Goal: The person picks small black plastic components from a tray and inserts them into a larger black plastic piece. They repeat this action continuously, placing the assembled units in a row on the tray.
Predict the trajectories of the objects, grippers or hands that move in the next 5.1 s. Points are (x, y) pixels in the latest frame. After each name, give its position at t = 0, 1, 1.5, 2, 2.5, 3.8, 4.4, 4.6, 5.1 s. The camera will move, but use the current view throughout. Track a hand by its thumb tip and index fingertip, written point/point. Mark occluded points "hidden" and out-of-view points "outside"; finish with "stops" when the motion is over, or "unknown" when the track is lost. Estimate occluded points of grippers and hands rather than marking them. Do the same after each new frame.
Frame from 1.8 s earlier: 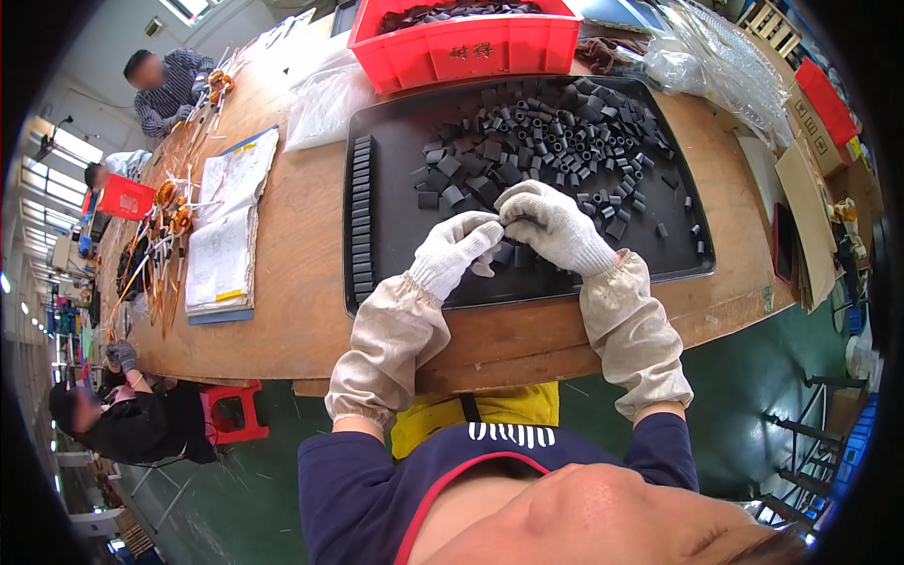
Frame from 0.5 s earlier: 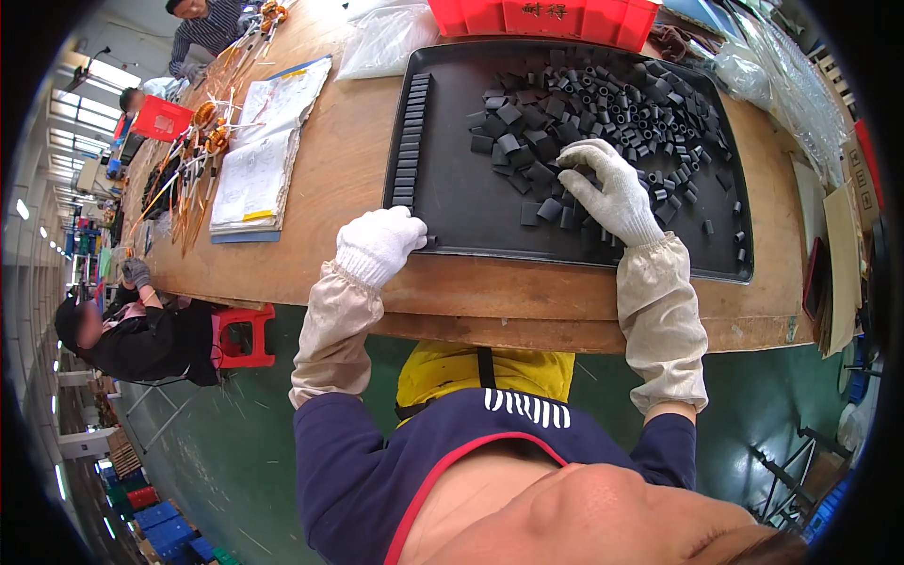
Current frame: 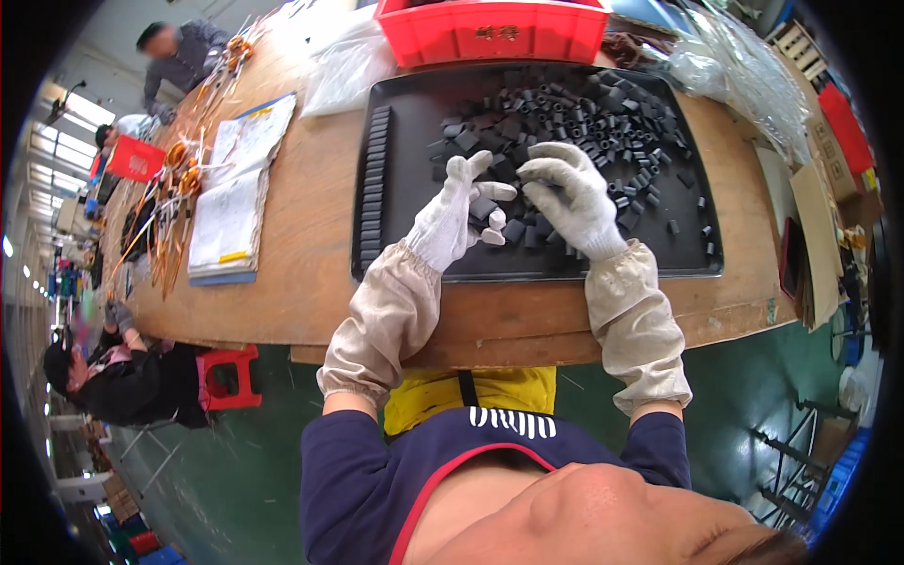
black plastic sleeve: (482, 209) (509, 186) (516, 203) (511, 198) (509, 196) (391, 233) (390, 248) (389, 253) (388, 265)
black plastic sleeve: hidden hidden hidden hidden hidden hidden hidden (481, 206) (515, 205)
left hand: (453, 156)/(484, 158) (494, 178)/(504, 173) (513, 210)/(519, 203) (506, 199)/(513, 193) (506, 197)/(512, 195) (390, 241)/(390, 223) (412, 200)/(451, 185) (442, 157)/(495, 163) (500, 190)/(527, 192)
right hand: (530, 191)/(527, 173) (534, 218)/(529, 203) (529, 216)/(525, 200) (615, 192)/(620, 177) (553, 194)/(549, 176) (524, 203)/(519, 153) (523, 202)/(515, 171) (516, 202)/(516, 179) (528, 201)/(522, 190)

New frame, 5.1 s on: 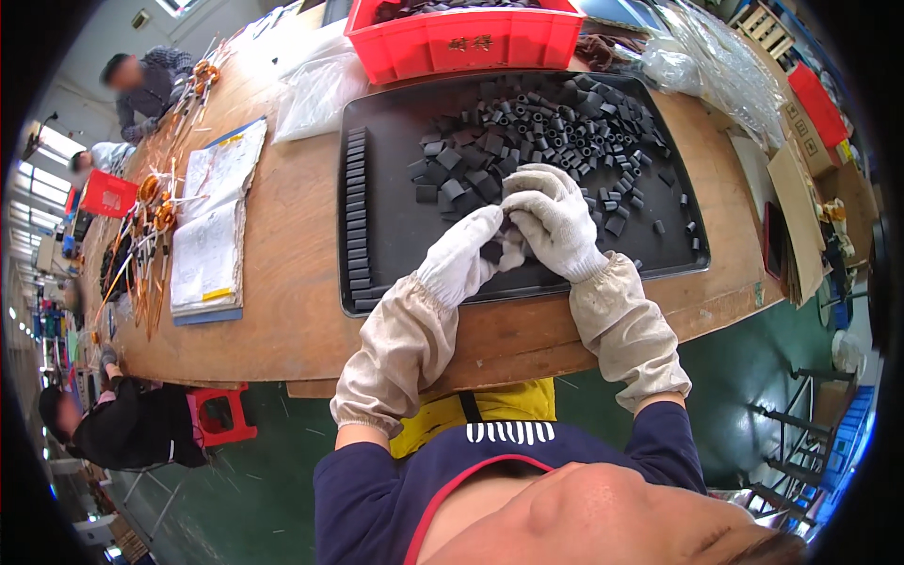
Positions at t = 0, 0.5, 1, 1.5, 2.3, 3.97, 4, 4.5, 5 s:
black plastic sleeve: (503, 222) (507, 217) (510, 214) (510, 216) (420, 219) (379, 281) stops
small black plastic tube: hidden hidden (579, 171) (515, 210) hidden hidden hidden hidden hidden
left hand: (486, 207)/(512, 206) (495, 215)/(509, 217) (499, 217)/(510, 213) (507, 221)/(510, 213) (416, 231)/(418, 210) (478, 246)/(485, 232) (477, 247)/(484, 233) (465, 244)/(472, 231) (484, 248)/(489, 234)
right hand: (514, 216)/(509, 205) (565, 166)/(571, 152) (575, 170)/(578, 159) (530, 209)/(520, 197) (528, 202)/(525, 188) (493, 257)/(485, 240) (493, 259)/(485, 241) (559, 169)/(563, 158) (506, 239)/(502, 226)

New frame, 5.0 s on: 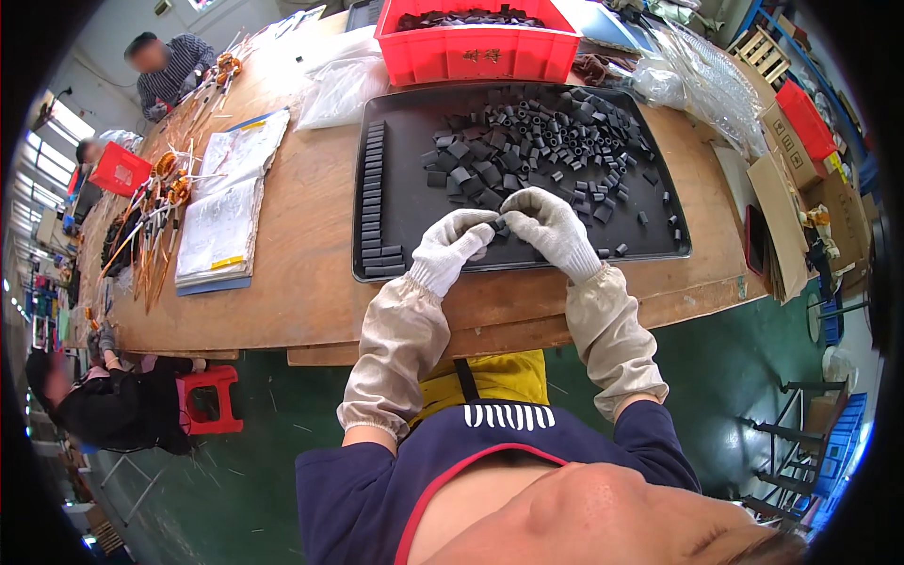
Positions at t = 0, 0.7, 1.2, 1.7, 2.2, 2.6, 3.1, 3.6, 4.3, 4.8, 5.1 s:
black plastic sleeve: (496, 226) (491, 228) (393, 241) stops
black plastic sleeve: hidden hidden hidden hidden hidden (448, 225) (458, 228) (463, 234) (476, 237) stops
left hand: (486, 227)/(491, 216) (493, 233)/(496, 217) (379, 248)/(395, 230) (398, 238)/(414, 214) (492, 240)/(481, 218) (456, 227)/(461, 218) (457, 232)/(466, 208) (462, 240)/(472, 216) (475, 241)/(479, 234) stops
right hand: (507, 218)/(503, 209) (508, 233)/(507, 221) (513, 230)/(509, 221) (514, 231)/(508, 222) (516, 244)/(512, 235) (585, 239)/(597, 234) (549, 244)/(548, 228) (483, 245)/(473, 231) (497, 231)/(503, 220) (491, 242)/(491, 228) (490, 240)/(486, 229)

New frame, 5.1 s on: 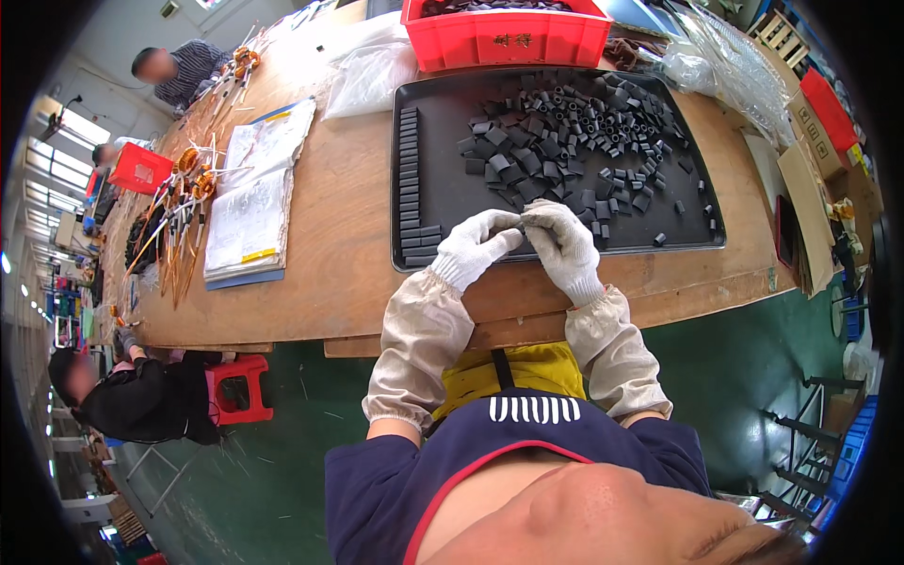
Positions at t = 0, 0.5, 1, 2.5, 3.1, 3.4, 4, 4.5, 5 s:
black plastic sleeve: (518, 226) (416, 202) (431, 221) stops
left hand: (518, 236)/(518, 223) (417, 208)/(415, 191) (414, 227)/(429, 211) (409, 264)/(397, 247) (417, 266)/(404, 249) (418, 267)/(405, 249) (416, 269)/(407, 259) (421, 269)/(409, 256) (415, 259)/(403, 244)
right hand: (532, 228)/(528, 218) (540, 222)/(534, 205) (540, 221)/(535, 208) (463, 269)/(457, 257) (460, 270)/(456, 256) (460, 268)/(455, 255) (460, 269)/(454, 257) (460, 268)/(451, 254) (459, 241)/(457, 228)

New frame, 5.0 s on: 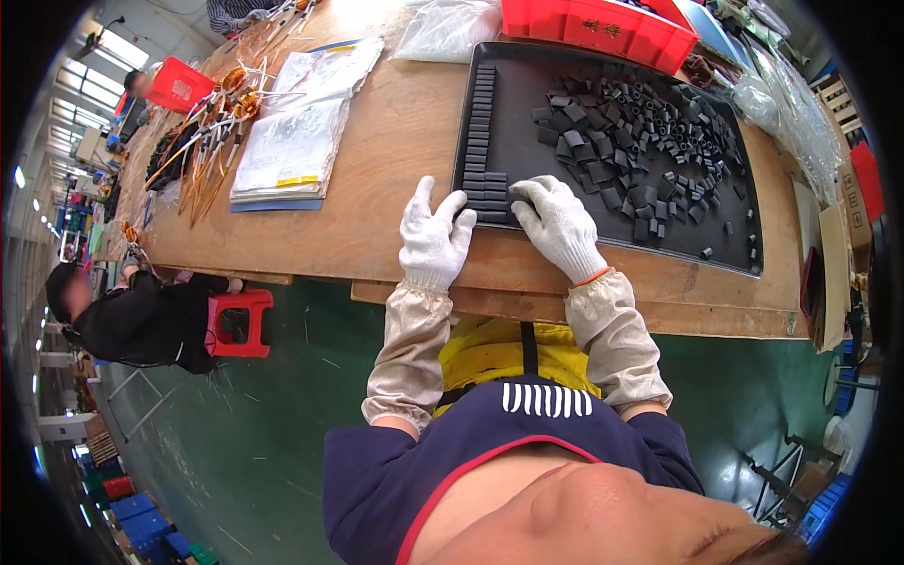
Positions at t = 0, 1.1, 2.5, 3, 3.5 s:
left hand: (469, 214)/(459, 197) (470, 195)/(460, 171) (468, 205)/(469, 171) (454, 187)/(458, 166) (441, 197)/(459, 179)
right hand: (519, 206)/(519, 193) (516, 200)/(516, 174) (500, 214)/(508, 174) (503, 205)/(512, 173) (511, 201)/(515, 185)

